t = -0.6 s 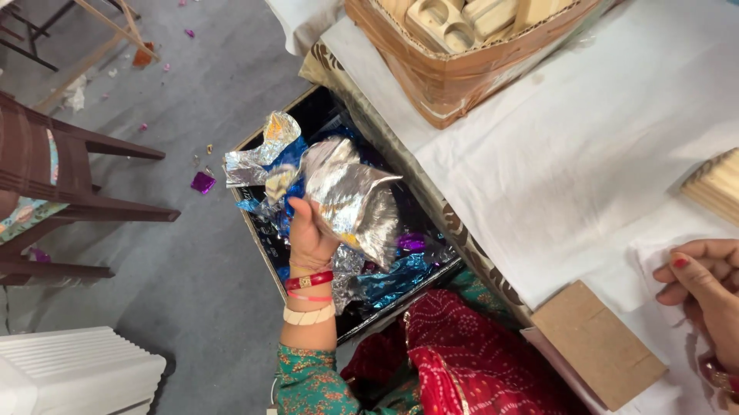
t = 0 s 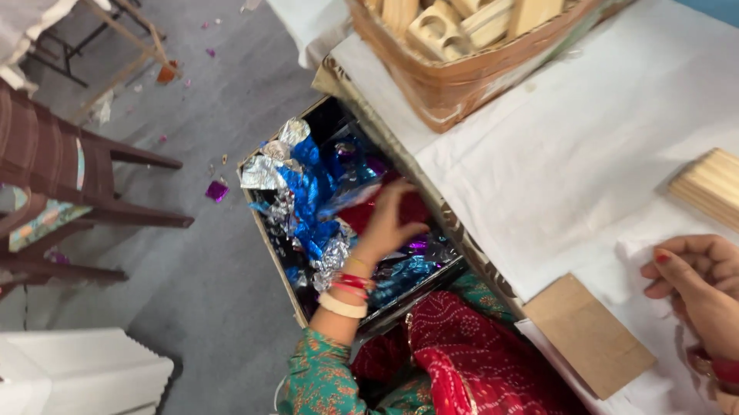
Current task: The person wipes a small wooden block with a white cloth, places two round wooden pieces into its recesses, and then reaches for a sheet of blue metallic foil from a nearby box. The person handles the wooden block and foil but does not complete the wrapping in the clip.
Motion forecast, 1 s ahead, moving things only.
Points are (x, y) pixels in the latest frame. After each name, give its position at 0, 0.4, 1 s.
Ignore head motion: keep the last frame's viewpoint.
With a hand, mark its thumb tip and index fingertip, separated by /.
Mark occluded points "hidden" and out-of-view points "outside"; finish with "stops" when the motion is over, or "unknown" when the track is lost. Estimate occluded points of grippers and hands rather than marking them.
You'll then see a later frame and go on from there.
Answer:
red and silver foil sheet: (379, 207) (376, 203) (398, 219)
left hand: (418, 220)/(411, 188) (397, 223)/(400, 199) (425, 259)/(427, 245)
right hand: (659, 252)/(658, 251) (688, 254)/(681, 260) (575, 294)/(582, 264)

